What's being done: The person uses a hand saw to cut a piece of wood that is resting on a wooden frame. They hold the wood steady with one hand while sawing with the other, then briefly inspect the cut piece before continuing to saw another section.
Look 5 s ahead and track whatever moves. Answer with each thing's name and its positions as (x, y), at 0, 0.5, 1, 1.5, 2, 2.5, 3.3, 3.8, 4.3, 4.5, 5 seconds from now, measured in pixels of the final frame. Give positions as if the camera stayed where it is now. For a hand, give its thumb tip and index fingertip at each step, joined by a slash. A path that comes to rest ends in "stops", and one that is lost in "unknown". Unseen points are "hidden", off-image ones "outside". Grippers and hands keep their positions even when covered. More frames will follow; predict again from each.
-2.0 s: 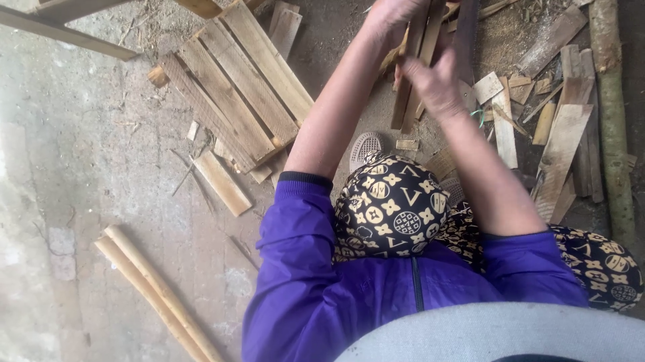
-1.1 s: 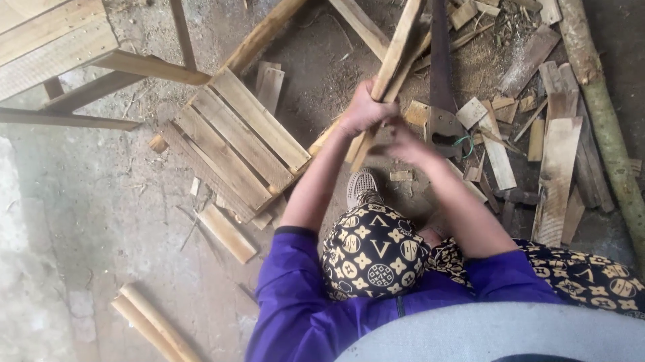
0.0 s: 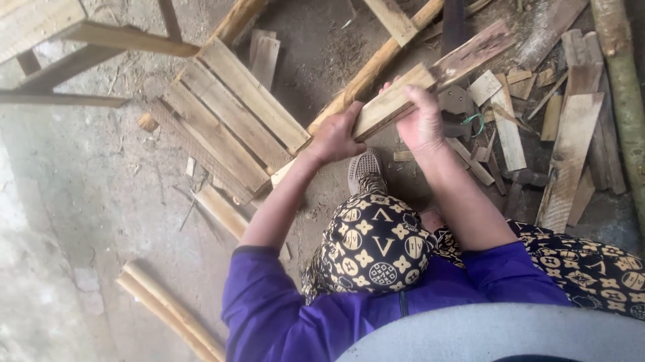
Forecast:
hand saw with wooden handle: (455, 88) (455, 88) (455, 88) (455, 88) (455, 88) (450, 66) (445, 72) (435, 55) (435, 68) (431, 43) (432, 42)
long plank with dark end: (443, 72) (391, 119) (383, 136) (377, 122) (389, 101) (358, 76) (384, 25) (381, 21) stops
shorter pale wooden slat: (363, 121) (383, 110) (368, 120) (348, 120) (323, 125) (303, 111) (326, 55) stops
left hand: (363, 144)/(364, 115) (372, 128)/(365, 87) (259, 134)/(286, 126) (257, 136)/(248, 129) (360, 125)/(351, 94) (340, 102)/(327, 85) (358, 49)/(359, 21) (354, 46)/(357, 27) stops
right hand: (409, 89)/(410, 66) (442, 80)/(448, 66) (451, 86)/(454, 85) (404, 89)/(406, 83) (381, 76)/(374, 73) (419, 131)/(439, 118) (444, 121)/(446, 131) (451, 106)/(453, 124) (450, 119)/(447, 135) (447, 94)/(447, 114) (447, 95)/(447, 115)

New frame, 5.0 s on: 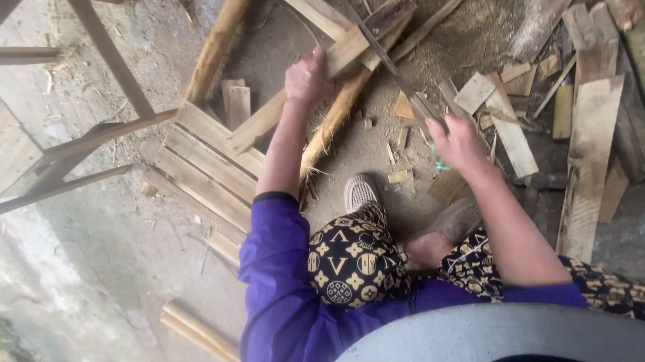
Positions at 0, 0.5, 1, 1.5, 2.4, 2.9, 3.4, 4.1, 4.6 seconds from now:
hand saw with wooden handle: (397, 76) (400, 86) (402, 89) (406, 90) (388, 66) (388, 68) (384, 62) (378, 53) (403, 95)
long plank with dark end: (331, 76) (328, 77) (324, 80) (322, 76) (293, 104) (293, 104) (307, 79) (308, 76) (305, 71)
shorter pale wooden slat: (297, 90) (298, 91) (299, 92) (298, 89) (274, 122) (217, 180) stops
left hand: (323, 81)/(324, 56) (320, 77)/(325, 61) (320, 75)/(324, 61) (322, 76)/(325, 56) (282, 113)/(279, 74) (227, 140)/(184, 135) (341, 69)/(327, 52) (334, 66)/(333, 55) (334, 65)/(336, 52)
right hand: (430, 120)/(434, 140) (430, 126)/(432, 144) (431, 128)/(436, 150) (434, 131)/(440, 152) (418, 105)/(422, 121) (415, 110)/(423, 127) (415, 108)/(419, 122) (406, 90)/(415, 108) (432, 142)/(434, 153)

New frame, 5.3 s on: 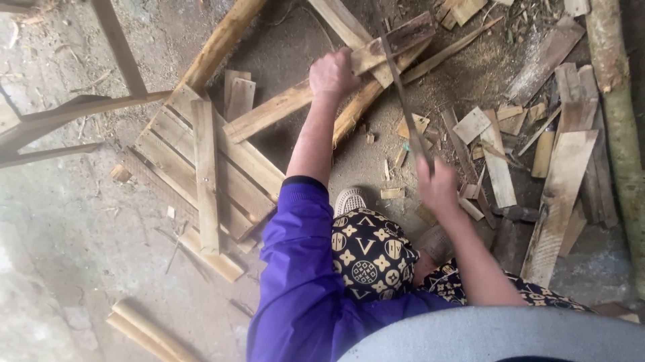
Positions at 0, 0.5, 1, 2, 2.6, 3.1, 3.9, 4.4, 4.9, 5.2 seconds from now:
hand saw with wooden handle: (405, 106) (399, 85) (395, 71) (396, 70) (396, 81) (393, 68) (414, 130) (394, 70) (412, 128) (391, 64)
right hand: (421, 157)/(419, 175) (418, 139)/(415, 157) (416, 125)/(415, 143) (411, 114)/(410, 131) (413, 133)/(412, 150) (408, 117)/(408, 136) (431, 180)/(432, 187) (408, 126)/(410, 130) (428, 181)/(427, 192) (408, 118)/(405, 130)

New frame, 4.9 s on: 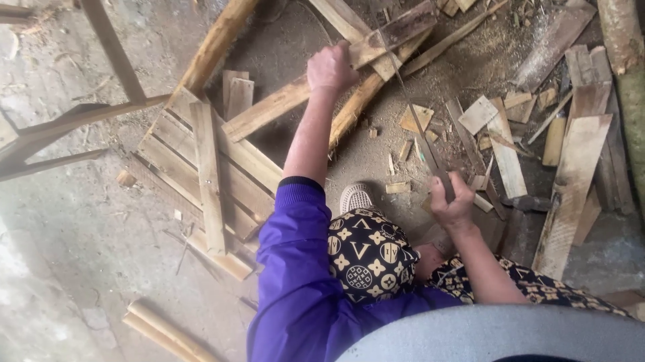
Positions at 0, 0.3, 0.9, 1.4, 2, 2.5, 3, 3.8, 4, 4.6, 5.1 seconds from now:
hand saw with wooden handle: (417, 123) (393, 57) (398, 67) (396, 65) (403, 87) (390, 59) (393, 65) (415, 141) (395, 73) (393, 57) (389, 56)
right hand: (435, 176)/(434, 187) (412, 112)/(409, 125) (419, 123)/(415, 135) (416, 117)/(409, 129) (421, 143)/(416, 154) (404, 109)/(404, 121) (402, 118)/(400, 125) (426, 188)/(427, 203) (408, 129)/(408, 138) (401, 111)/(403, 123) (399, 112)/(398, 125)

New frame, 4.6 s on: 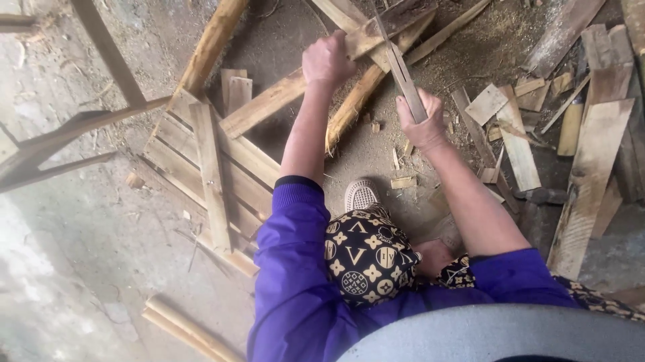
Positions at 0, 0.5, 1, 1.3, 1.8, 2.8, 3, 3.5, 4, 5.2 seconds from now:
hand saw with wooden handle: (390, 48) (386, 47) (392, 64) (418, 136) (413, 130) (393, 81) (418, 135) (415, 142) (411, 134) (416, 142)
right hand: (401, 103)/(404, 116) (399, 105)/(399, 118) (403, 118)/(407, 131) (420, 179)/(425, 196) (423, 172)/(426, 188) (404, 137)/(404, 149) (423, 187)/(423, 199) (424, 197)/(428, 211) (418, 188)/(415, 197) (422, 192)/(422, 205)

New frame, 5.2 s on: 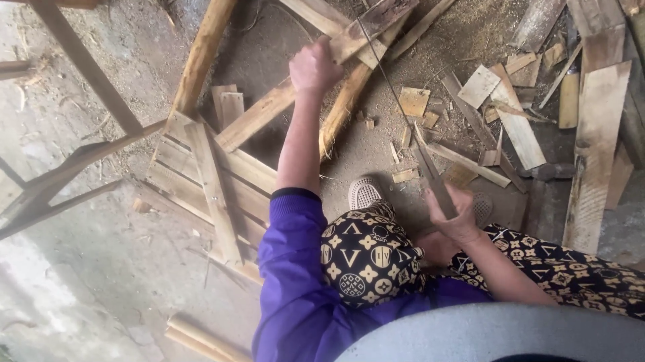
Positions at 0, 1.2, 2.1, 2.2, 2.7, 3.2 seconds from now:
hand saw with wooden handle: (414, 138) (404, 114) (396, 116) (412, 139) (413, 137) (406, 123)
right hand: (426, 187)/(428, 200) (412, 159)/(416, 173) (412, 171)/(417, 186) (422, 186)/(430, 203) (423, 187)/(424, 195) (417, 167)/(418, 180)

